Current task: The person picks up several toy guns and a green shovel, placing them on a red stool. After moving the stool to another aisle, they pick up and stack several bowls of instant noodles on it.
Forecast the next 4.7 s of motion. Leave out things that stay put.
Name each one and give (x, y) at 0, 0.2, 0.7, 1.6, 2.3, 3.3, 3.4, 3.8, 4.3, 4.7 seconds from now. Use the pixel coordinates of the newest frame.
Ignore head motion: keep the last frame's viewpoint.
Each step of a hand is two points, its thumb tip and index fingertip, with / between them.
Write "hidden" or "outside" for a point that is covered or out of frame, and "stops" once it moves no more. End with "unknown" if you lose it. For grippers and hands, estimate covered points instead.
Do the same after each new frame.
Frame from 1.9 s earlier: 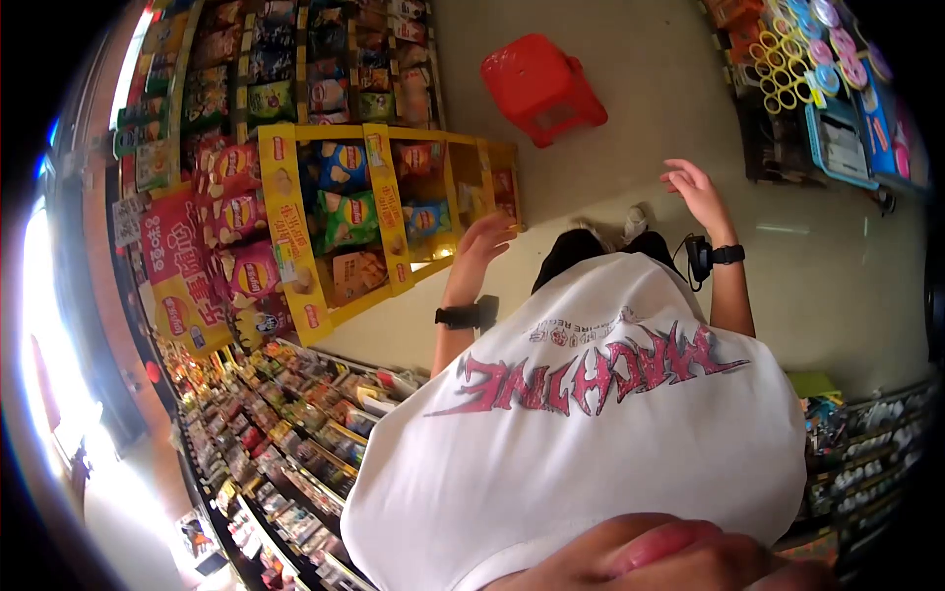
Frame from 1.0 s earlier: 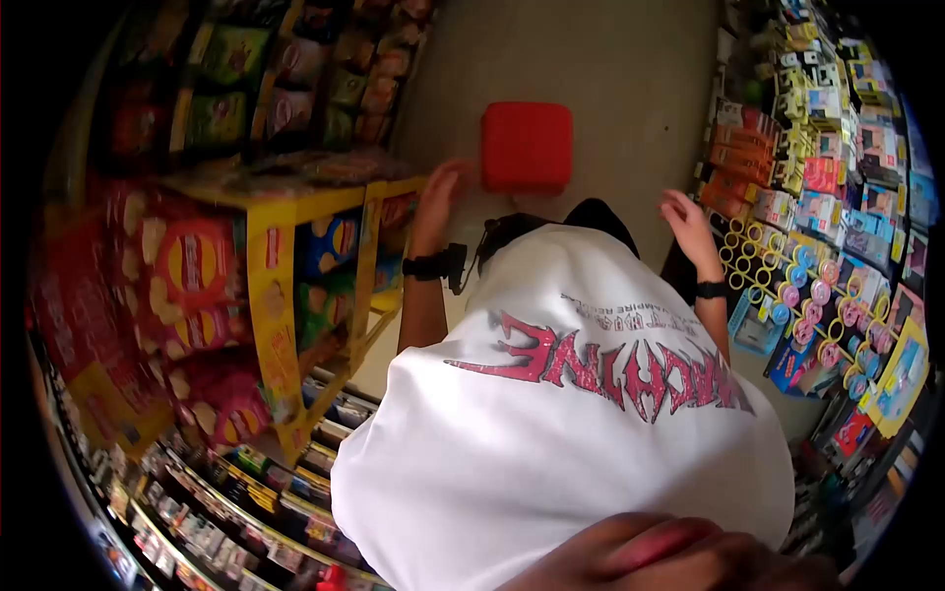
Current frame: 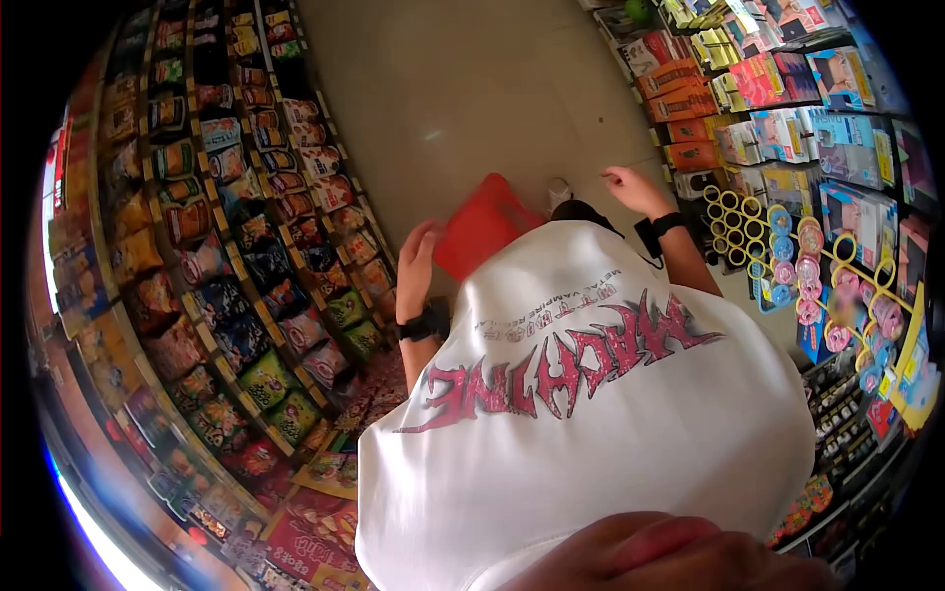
left hand: (429, 235)/(436, 224) (448, 190)/(454, 180) (415, 116)/(421, 109) outside outside outside outside outside outside outside
right hand: (608, 184)/(604, 174) (625, 158)/(622, 151) (576, 109)/(578, 107) outside outside outside outside outside outside outside

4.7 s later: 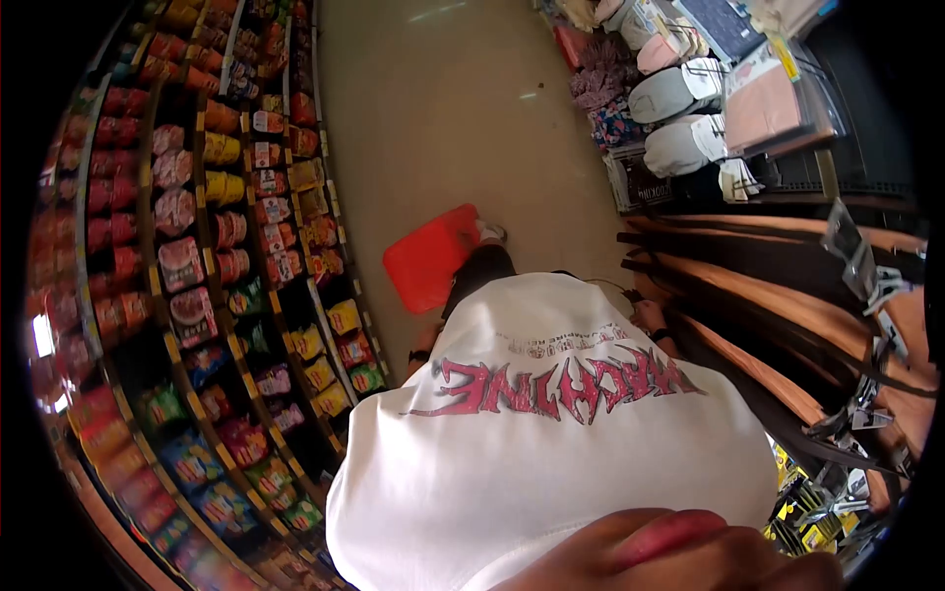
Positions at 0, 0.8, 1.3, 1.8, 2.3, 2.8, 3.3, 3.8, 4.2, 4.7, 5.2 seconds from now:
left hand: (445, 317)/(448, 321) (353, 138)/(359, 138) (373, 54)/(376, 57) (356, 38)/(361, 44) (318, 17)/(322, 23) outside outside outside outside unknown
right hand: (633, 305)/(632, 307) (502, 51)/(502, 55) outside outside outside outside outside outside outside outside unknown

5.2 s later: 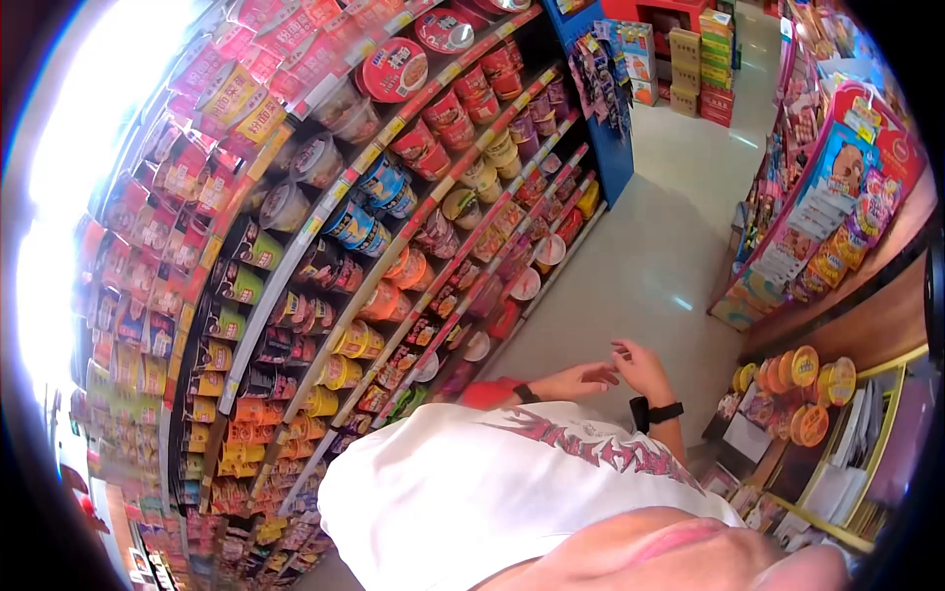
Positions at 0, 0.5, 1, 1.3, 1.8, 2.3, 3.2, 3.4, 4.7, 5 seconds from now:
red instant noodle bowl: (509, 81) (509, 81) (509, 81) (509, 81) (509, 81) (508, 78) (564, 72) (570, 84) (489, 293) (495, 360)
left hand: (604, 387)/(619, 370) (627, 276)/(631, 257) (585, 110)/(583, 103) (544, 78)/(531, 76) (522, 69)/(499, 68) (508, 57)/(485, 60) (584, 52)/(557, 63) (594, 61)/(569, 78) (501, 277)/(491, 313) (499, 367)/(500, 379)
right hand: (617, 354)/(617, 343) (627, 259)/(630, 262) (618, 102)/(615, 106) (581, 78)/(580, 83) (523, 54)/(516, 47) (508, 61)/(502, 60) (576, 40)/(551, 47) (581, 46)/(555, 57) (478, 262)/(469, 277) (487, 347)/(488, 352)

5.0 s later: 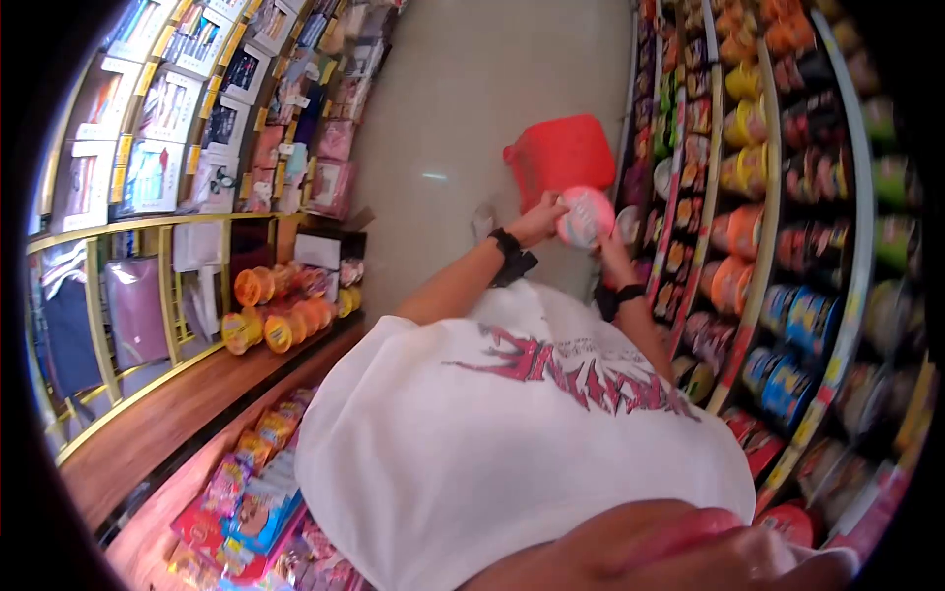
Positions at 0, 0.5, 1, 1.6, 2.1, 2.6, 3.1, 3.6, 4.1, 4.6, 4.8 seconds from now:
red instant noodle bowl: (585, 217) (578, 190) (577, 173) (581, 150) stops
left hand: (568, 211)/(564, 197) (571, 179)/(566, 173) (574, 165)/(570, 159) (571, 137)/(567, 141) (485, 168)/(493, 165) (521, 206)/(519, 208) (508, 369)/(513, 364) (544, 487)/(543, 483) (640, 539)/(649, 539) (653, 535)/(667, 529) (644, 530)/(655, 527)
right hand: (598, 228)/(597, 222) (583, 184)/(583, 183) (595, 166)/(590, 162) (631, 180)/(627, 187) (594, 245)/(595, 240) (557, 253)/(558, 248) (477, 445)/(479, 435) (510, 489)/(511, 480) (604, 564)/(607, 556) (655, 559)/(653, 559) (645, 551)/(650, 556)

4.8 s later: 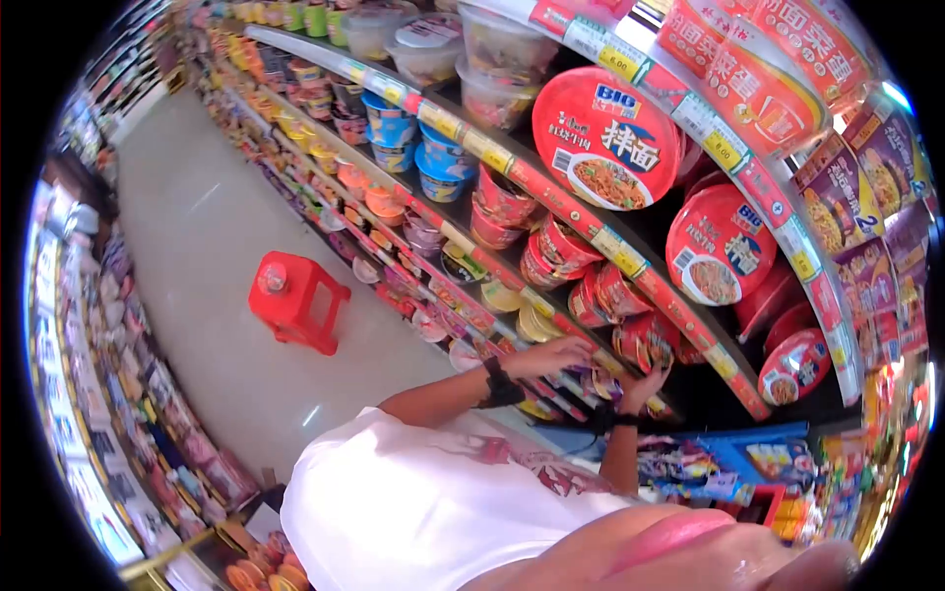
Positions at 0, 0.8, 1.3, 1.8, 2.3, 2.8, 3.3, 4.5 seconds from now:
red instant noodle bowl: (644, 344) (602, 403) (360, 460) (245, 471) (236, 346) (236, 285) (249, 288) (264, 265)
left hand: (581, 361)/(592, 345) (595, 425)/(588, 382) (352, 500)/(323, 458) (237, 501)/(217, 474) (216, 361)/(215, 344) (219, 290)/(223, 283) (244, 298)/(245, 288) (263, 281)/(258, 268)
right hand: (649, 363)/(666, 357) (618, 403)/(626, 388) (377, 454)/(371, 426) (246, 460)/(235, 438) (245, 322)/(240, 315) (242, 263)/(237, 262) (252, 267)/(253, 276) (263, 264)/(275, 256)

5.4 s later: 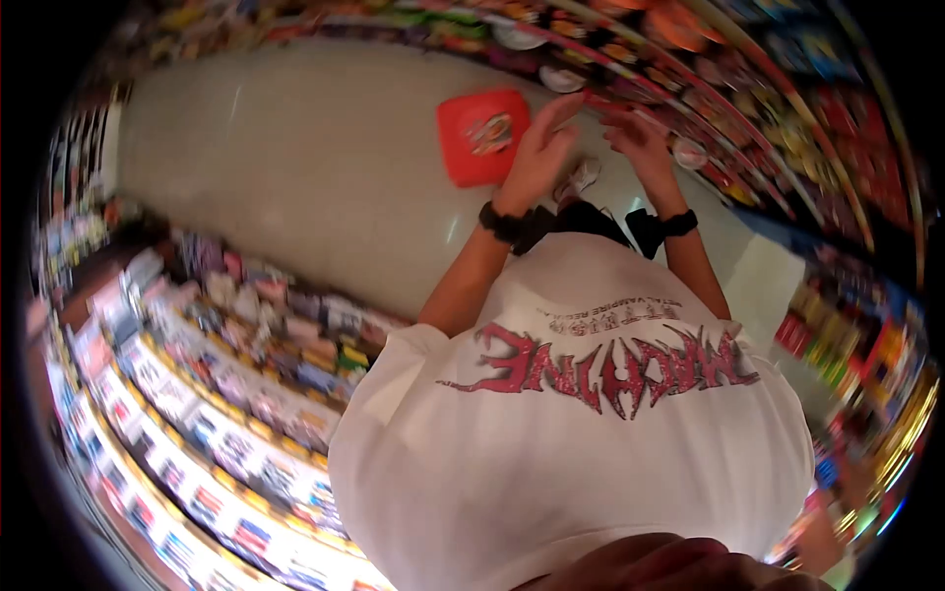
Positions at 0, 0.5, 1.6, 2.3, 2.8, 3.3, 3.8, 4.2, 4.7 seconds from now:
red instant noodle bowl: hidden hidden hidden hidden hidden (908, 250) (866, 294) (791, 345) (742, 296)
left hand: (573, 131)/(577, 99) (765, 280)/(785, 267) (858, 324)/(866, 314) (908, 235)/(907, 230) (907, 230)/(906, 229) (909, 259)/(913, 244) (862, 329)/(857, 299) (784, 367)/(769, 361) (749, 318)/(716, 310)
right hand: (614, 133)/(609, 116) (781, 295)/(787, 281) (852, 342)/(853, 332) (906, 249)/(907, 242) (898, 210)/(897, 203) (912, 247)/(910, 233) (872, 289)/(868, 270) (809, 329)/(805, 312) (756, 280)/(732, 257)

